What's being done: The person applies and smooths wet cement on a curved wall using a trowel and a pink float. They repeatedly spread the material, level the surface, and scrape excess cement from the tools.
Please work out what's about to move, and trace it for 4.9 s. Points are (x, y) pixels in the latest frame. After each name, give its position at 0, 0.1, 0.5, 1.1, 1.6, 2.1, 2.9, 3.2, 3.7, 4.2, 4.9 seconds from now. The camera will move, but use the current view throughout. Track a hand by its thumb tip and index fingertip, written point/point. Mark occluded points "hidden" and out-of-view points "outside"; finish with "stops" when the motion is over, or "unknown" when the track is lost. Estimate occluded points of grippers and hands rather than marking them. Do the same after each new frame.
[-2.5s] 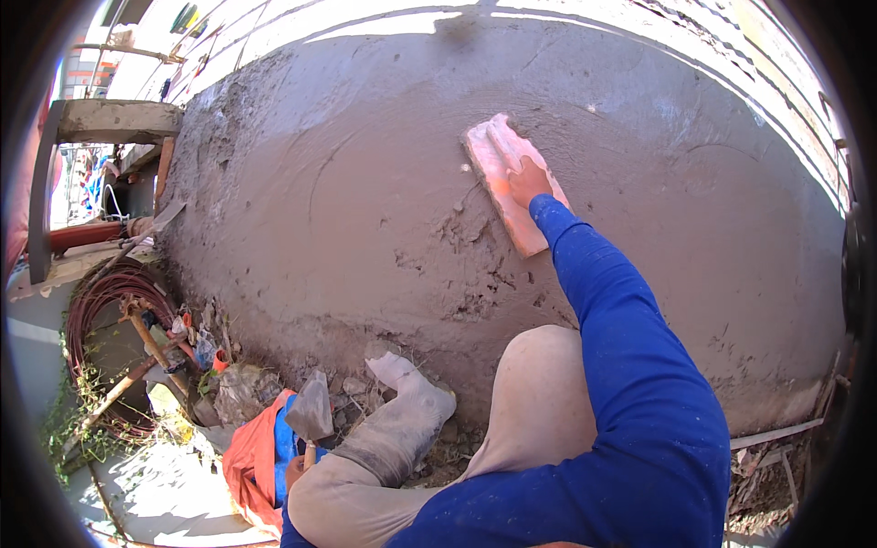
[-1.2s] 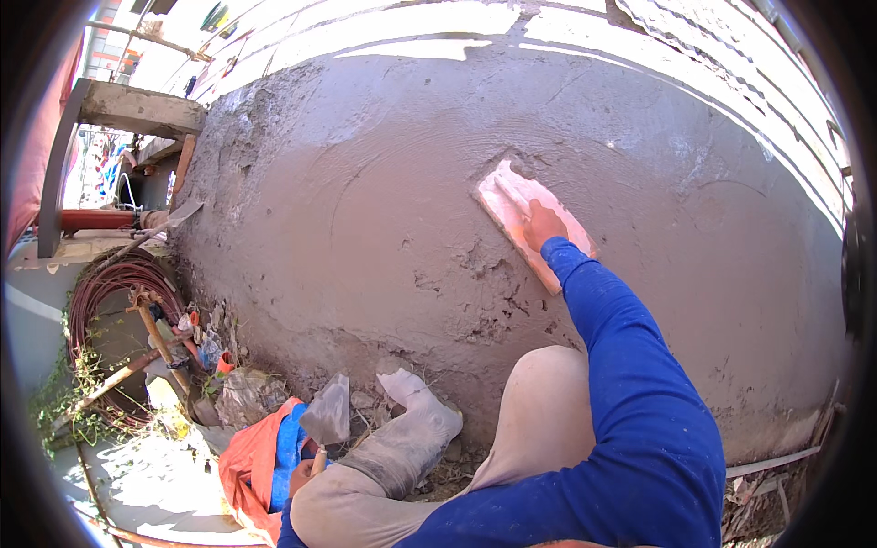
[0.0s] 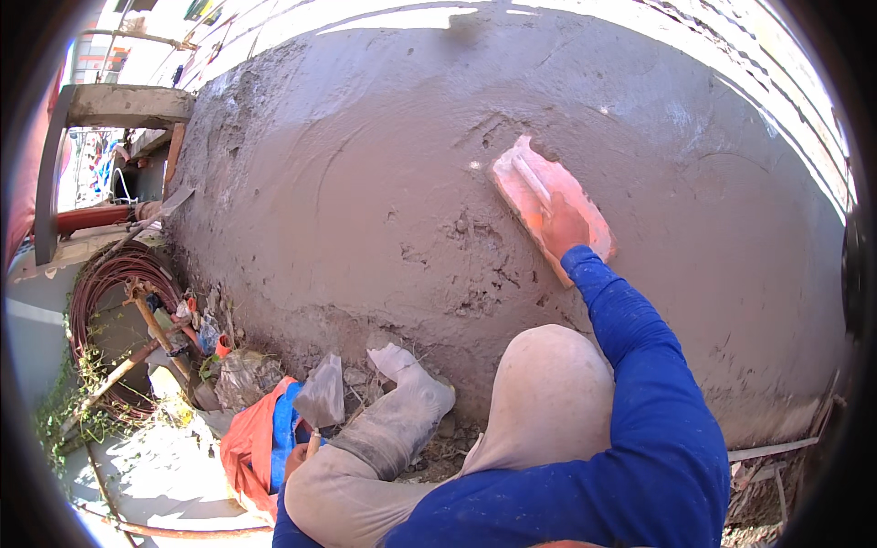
pink plastering float: (551, 208) (539, 218) (545, 191) (518, 242) (521, 216) (495, 234) (548, 220) (567, 217) (572, 208) (565, 217) (566, 221)
metal trowel with wooden handle: (319, 401) (322, 408) (321, 402) (322, 406) (322, 398) (330, 404) (323, 395) (354, 324) (450, 237) (450, 250) (469, 251)
left hand: (322, 455)/(313, 447) (324, 458)/(315, 449) (324, 458)/(315, 447) (324, 457)/(319, 451) (323, 451)/(318, 444) (330, 456)/(322, 444) (318, 451)/(311, 438) (329, 387)/(330, 372) (422, 287)/(417, 278) (425, 295)/(426, 293) (442, 310)/(448, 301)
right hand: (539, 217)/(548, 207) (531, 230)/(537, 216) (541, 195)/(546, 184) (519, 246)/(521, 237) (526, 223)/(524, 213) (497, 242)/(499, 232) (548, 218)/(555, 210) (562, 217)/(568, 210) (565, 208)/(567, 201) (559, 213)/(566, 205) (562, 214)/(572, 210)

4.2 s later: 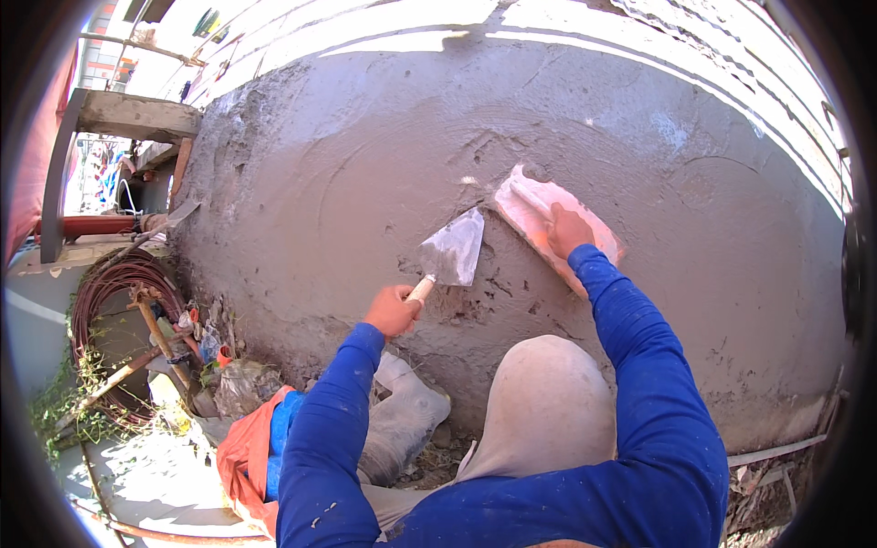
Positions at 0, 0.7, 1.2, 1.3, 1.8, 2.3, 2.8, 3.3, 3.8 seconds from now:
pink plastering float: (556, 227) (557, 232) (566, 237) (566, 236) (552, 245) (450, 266) (601, 195) (683, 304) (498, 161)
metal trowel with wooden handle: (445, 259) (464, 261) (331, 272) (273, 317) (208, 431) (233, 394) (237, 385) (241, 362) (247, 377)
left hand: (421, 301)/(422, 300) (437, 317)/(443, 310) (337, 337)/(348, 323) (294, 368)/(302, 352) (234, 460)/(242, 451) (238, 440)/(249, 435) (239, 433)/(249, 431) (238, 410)/(247, 408) (244, 426)/(255, 424)
right hand: (551, 224)/(557, 217) (554, 225)/(563, 221) (563, 231)/(572, 226) (562, 231)/(572, 225) (552, 245)/(560, 238) (443, 276)/(443, 265) (603, 190)/(609, 186) (697, 295)/(705, 297) (494, 152)/(501, 145)

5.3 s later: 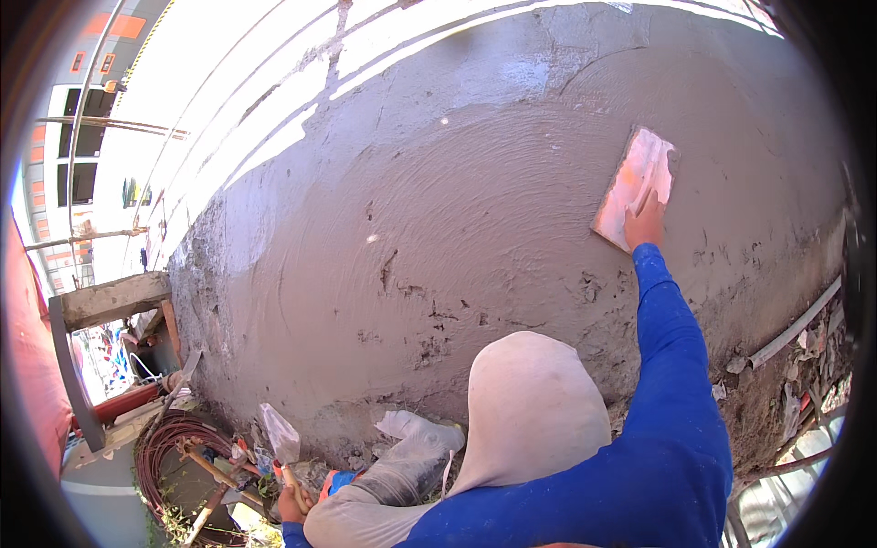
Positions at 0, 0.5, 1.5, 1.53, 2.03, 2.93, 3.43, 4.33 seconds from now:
pink plastering float: (634, 189) (630, 171) (314, 293) (318, 300) (386, 351) (612, 150) (664, 242) (522, 264)
metal trowel with wooden handle: (285, 447) (288, 431) (312, 450) (312, 445) (303, 448) (295, 458) (291, 421) (306, 405)
left hand: (286, 485)/(296, 483) (289, 477)/(298, 474) (314, 495)/(325, 490) (314, 495)/(324, 489) (308, 482)/(319, 478) (292, 492)/(301, 491) (287, 468)/(297, 467) (291, 454)/(302, 454)
right hand: (629, 206)/(647, 189) (616, 192)/(632, 187) (340, 288)/(337, 282) (340, 301)/(336, 295) (401, 338)/(398, 334) (617, 173)/(626, 168) (658, 271)/(668, 278) (550, 288)/(556, 278)

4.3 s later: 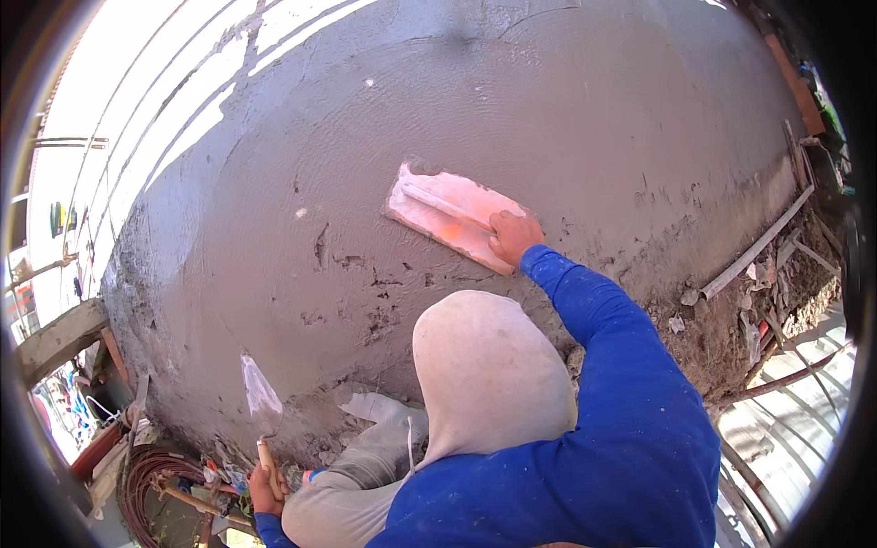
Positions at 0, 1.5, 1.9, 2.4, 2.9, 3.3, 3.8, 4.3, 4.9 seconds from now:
pink plastering float: (460, 219) (567, 199) (582, 240) (502, 222) (518, 225) (659, 281) (698, 260) (754, 291) (768, 433)
metal trowel with wooden handle: (262, 407) (260, 352) (260, 351) (265, 352) (268, 374) (289, 531) outside outside (300, 515)
left hand: (262, 465)/(272, 462) (244, 415)/(253, 412) (250, 415)/(258, 412) (256, 420)/(263, 417) (284, 441)/(291, 437) outside outside outside outside
right hand: (493, 240)/(497, 229) (591, 228)/(597, 220) (583, 256)/(594, 247) (507, 230)/(514, 220) (529, 215)/(534, 197) (655, 263)/(658, 240) (699, 247)/(700, 223) (758, 283)/(760, 267) (782, 427)/(784, 410)

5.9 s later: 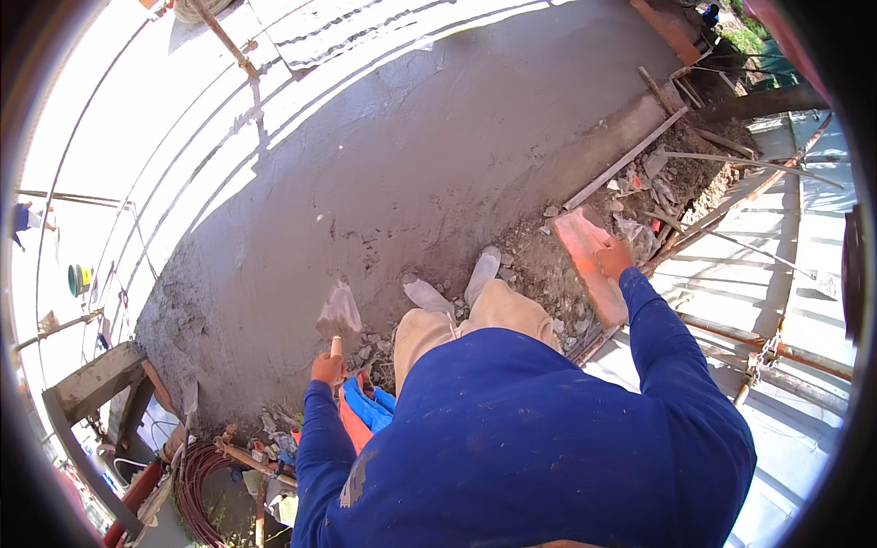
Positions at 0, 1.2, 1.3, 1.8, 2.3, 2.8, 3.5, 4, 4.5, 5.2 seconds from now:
pink plastering float: (595, 264) (472, 250) (476, 251) (491, 247) (464, 256) (414, 268) (403, 294) hidden hidden hidden
metal trowel with wooden handle: (338, 319) (488, 190) (488, 195) (490, 198) (489, 187) (529, 182) (575, 254) (576, 225) (521, 189) (579, 222)
left hand: (337, 358)/(340, 360) (474, 250)/(476, 246) (480, 252)/(481, 250) (489, 246)/(482, 244) (458, 233)/(446, 233) (408, 265)/(393, 266) (397, 291)/(393, 294) unknown
right hand: (598, 252)/(600, 250) (465, 224)/(460, 243) (469, 231)/(466, 244) (491, 233)/(482, 238) (484, 222)/(472, 227) (530, 227)/(523, 230) (571, 288)/(572, 289) (582, 268)/(583, 267) (552, 235)/(551, 235) (600, 267)/(599, 256)

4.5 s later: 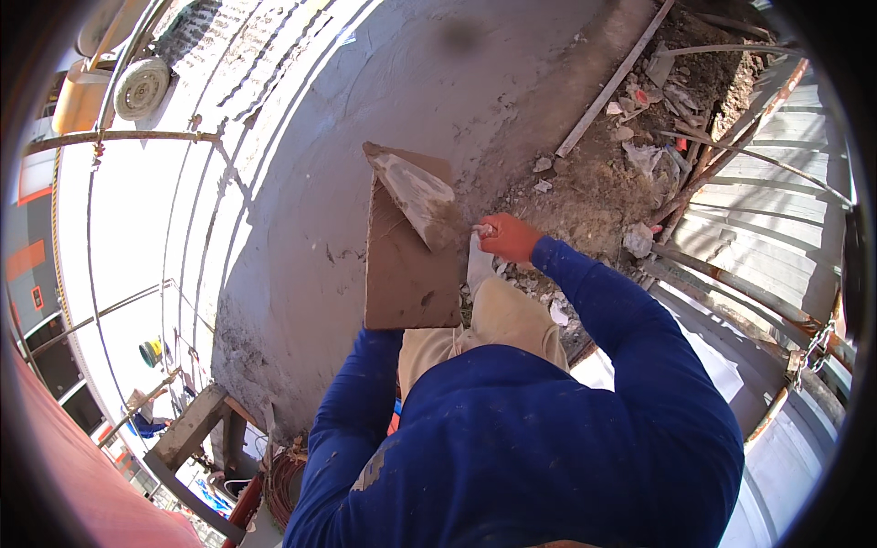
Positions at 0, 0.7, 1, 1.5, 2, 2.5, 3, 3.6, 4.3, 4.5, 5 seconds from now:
pink plastering float: hidden hidden hidden hidden (474, 170) (457, 172) (462, 186) (453, 185) (444, 185) (447, 199) (348, 296)
metal trowel with wooden handle: (428, 203) (530, 205) (505, 222) (495, 226) (490, 174) (492, 158) (485, 161) (484, 165) (489, 206) (493, 166) (485, 159)
right hand: (482, 244)/(483, 242) (567, 260)/(567, 243) (538, 281)/(538, 262) (530, 265)/(531, 254) (517, 206)/(519, 198) (514, 188)/(516, 179) (502, 182)/(504, 174) (516, 196)/(515, 187) (495, 251)/(499, 243) (499, 202)/(504, 196) (492, 204)/(497, 198)

